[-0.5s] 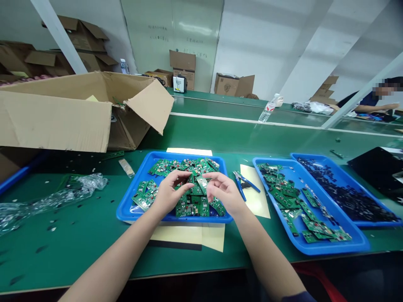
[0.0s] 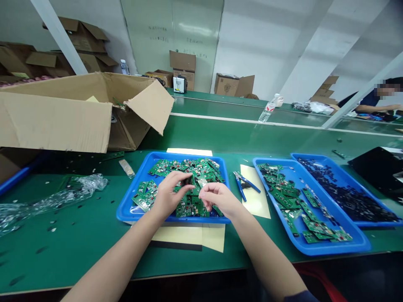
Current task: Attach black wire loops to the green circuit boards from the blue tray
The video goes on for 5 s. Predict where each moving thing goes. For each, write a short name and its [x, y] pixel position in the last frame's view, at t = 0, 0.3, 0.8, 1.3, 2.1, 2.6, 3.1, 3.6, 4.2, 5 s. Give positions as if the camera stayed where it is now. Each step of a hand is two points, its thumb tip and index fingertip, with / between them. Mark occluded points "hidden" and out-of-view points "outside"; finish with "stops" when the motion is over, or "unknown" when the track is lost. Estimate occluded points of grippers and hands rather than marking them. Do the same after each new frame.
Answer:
left hand: [193, 185]/[193, 177] [194, 188]/[197, 180] [198, 193]/[200, 184] [196, 191]/[197, 183] [194, 186]/[204, 183] [189, 183]/[196, 177] [192, 183]/[192, 178] [194, 187]/[196, 179] [195, 191]/[200, 186] [193, 182]/[193, 175]
right hand: [198, 196]/[202, 199] [205, 183]/[203, 192] [199, 191]/[205, 197] [199, 190]/[203, 196] [200, 185]/[197, 189] [205, 182]/[208, 180] [191, 195]/[194, 190] [200, 190]/[199, 190] [199, 191]/[199, 196] [196, 191]/[200, 176]

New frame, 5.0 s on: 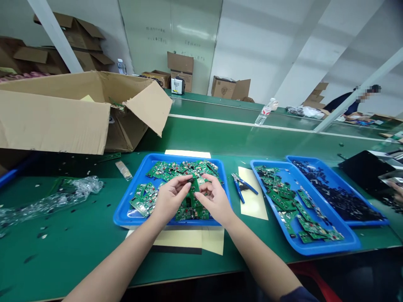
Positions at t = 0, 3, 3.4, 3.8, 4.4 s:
left hand: [192, 185]/[193, 178] [145, 243]/[129, 234] [142, 242]/[135, 229] [135, 254]/[135, 237] [133, 259]/[137, 230]
right hand: [196, 194]/[200, 178] [242, 181]/[244, 181] [248, 188]/[251, 193] [202, 214]/[192, 210] [132, 257]/[127, 265]

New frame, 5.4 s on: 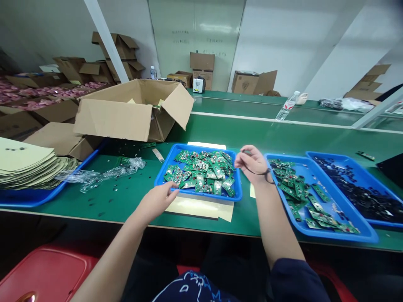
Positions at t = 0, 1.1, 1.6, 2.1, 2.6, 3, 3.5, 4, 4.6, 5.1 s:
thin black strip: [257, 173] [225, 176] [221, 176] [221, 175] [221, 175] [225, 165] [230, 164] [222, 151] [224, 158] [240, 149]
green circuit board: hidden [212, 171] [210, 173] [212, 173] [211, 173] [210, 170] [216, 176] [214, 161] [212, 166] [213, 169]
left hand: [179, 191]/[179, 190] [219, 165]/[218, 167] [216, 166]/[217, 170] [216, 166]/[221, 168] [217, 165]/[218, 171] [213, 158]/[218, 164] [222, 170]/[224, 181] [214, 164]/[218, 154] [215, 169]/[216, 163] [216, 173]/[219, 168]
right hand: [240, 155]/[242, 151] [221, 164]/[215, 160] [218, 167]/[214, 154] [219, 168]/[214, 156] [219, 168]/[215, 155] [221, 165]/[217, 163] [232, 158]/[231, 153] [222, 162]/[224, 159] [224, 163]/[224, 162] [241, 155]/[245, 151]

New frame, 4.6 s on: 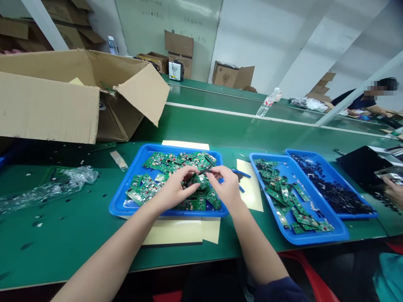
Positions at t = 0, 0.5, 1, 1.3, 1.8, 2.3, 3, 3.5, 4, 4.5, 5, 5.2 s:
thin black strip: [210, 170] [229, 155] [221, 165] [215, 172] hidden hidden [208, 182] [206, 191] [208, 194] [203, 180] [214, 178] [210, 179]
left hand: [198, 184]/[200, 174] [201, 190]/[203, 182] [192, 188]/[199, 175] [196, 183]/[203, 175] [199, 185]/[206, 178] [198, 182]/[201, 172] [191, 178]/[194, 165] [193, 180]/[198, 172] [197, 185]/[201, 173] [196, 180]/[202, 169] [200, 186]/[208, 177] [199, 184]/[206, 177]
right hand: [210, 175]/[210, 174] [230, 163]/[233, 157] [238, 158]/[239, 153] [217, 172]/[212, 173] [208, 178]/[207, 178] [205, 184]/[198, 186] [211, 176]/[204, 175] [202, 184]/[204, 189] [200, 181]/[202, 187] [203, 179]/[203, 175] [211, 176]/[206, 177] [212, 176]/[207, 174]

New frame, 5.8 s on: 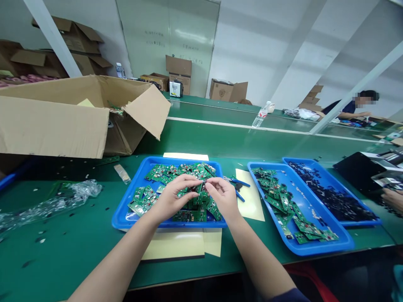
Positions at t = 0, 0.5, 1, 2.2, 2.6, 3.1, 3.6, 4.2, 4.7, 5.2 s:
thin black strip: [201, 189] [206, 188] [213, 192] [213, 198] [217, 196] [208, 165] [214, 162] [279, 171] [262, 161] [204, 158]
green circuit board: [197, 188] [197, 186] [195, 189] [196, 193] [196, 189] [198, 191] [207, 198] [271, 196] hidden hidden
green circuit board: hidden hidden hidden hidden hidden hidden hidden hidden [173, 175] [188, 178]
left hand: [197, 193]/[204, 185] [195, 189]/[201, 181] [191, 188]/[199, 182] [197, 193]/[206, 190] [193, 182]/[198, 186] [197, 184]/[196, 190] [196, 183]/[205, 187] [181, 187]/[178, 174] [178, 180]/[177, 166] [186, 188]/[183, 170]
right hand: [206, 185]/[205, 185] [205, 190]/[201, 193] [206, 183]/[198, 195] [199, 194]/[202, 202] [207, 186]/[204, 186] [201, 192]/[215, 168] [207, 183]/[221, 163] [275, 186]/[283, 171] [252, 185]/[271, 167] [198, 181]/[211, 162]

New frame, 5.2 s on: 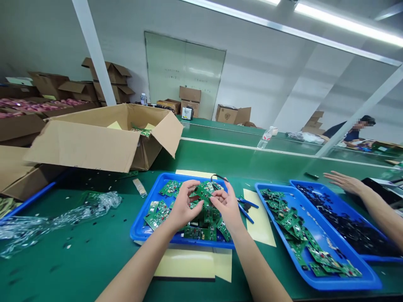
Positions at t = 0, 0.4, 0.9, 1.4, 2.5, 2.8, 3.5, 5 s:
thin black strip: [218, 175] [219, 178] [218, 192] [215, 194] [213, 204] [212, 202] [213, 209] [210, 208]
green circuit board: [203, 193] [204, 198] [195, 201] [194, 202] [198, 198] [198, 200] [203, 202] [205, 215]
left hand: [202, 202]/[199, 185] [208, 197]/[209, 195] [198, 192]/[200, 196] [203, 193]/[202, 196] [206, 198]/[202, 196] [210, 203]/[203, 207] [214, 204]/[207, 209] [211, 207]/[211, 221]
right hand: [212, 196]/[223, 180] [216, 198]/[226, 182] [227, 196]/[222, 195] [218, 200]/[216, 192] [212, 208]/[205, 198] [215, 207]/[205, 197] [215, 203]/[214, 204] [213, 209]/[212, 215]

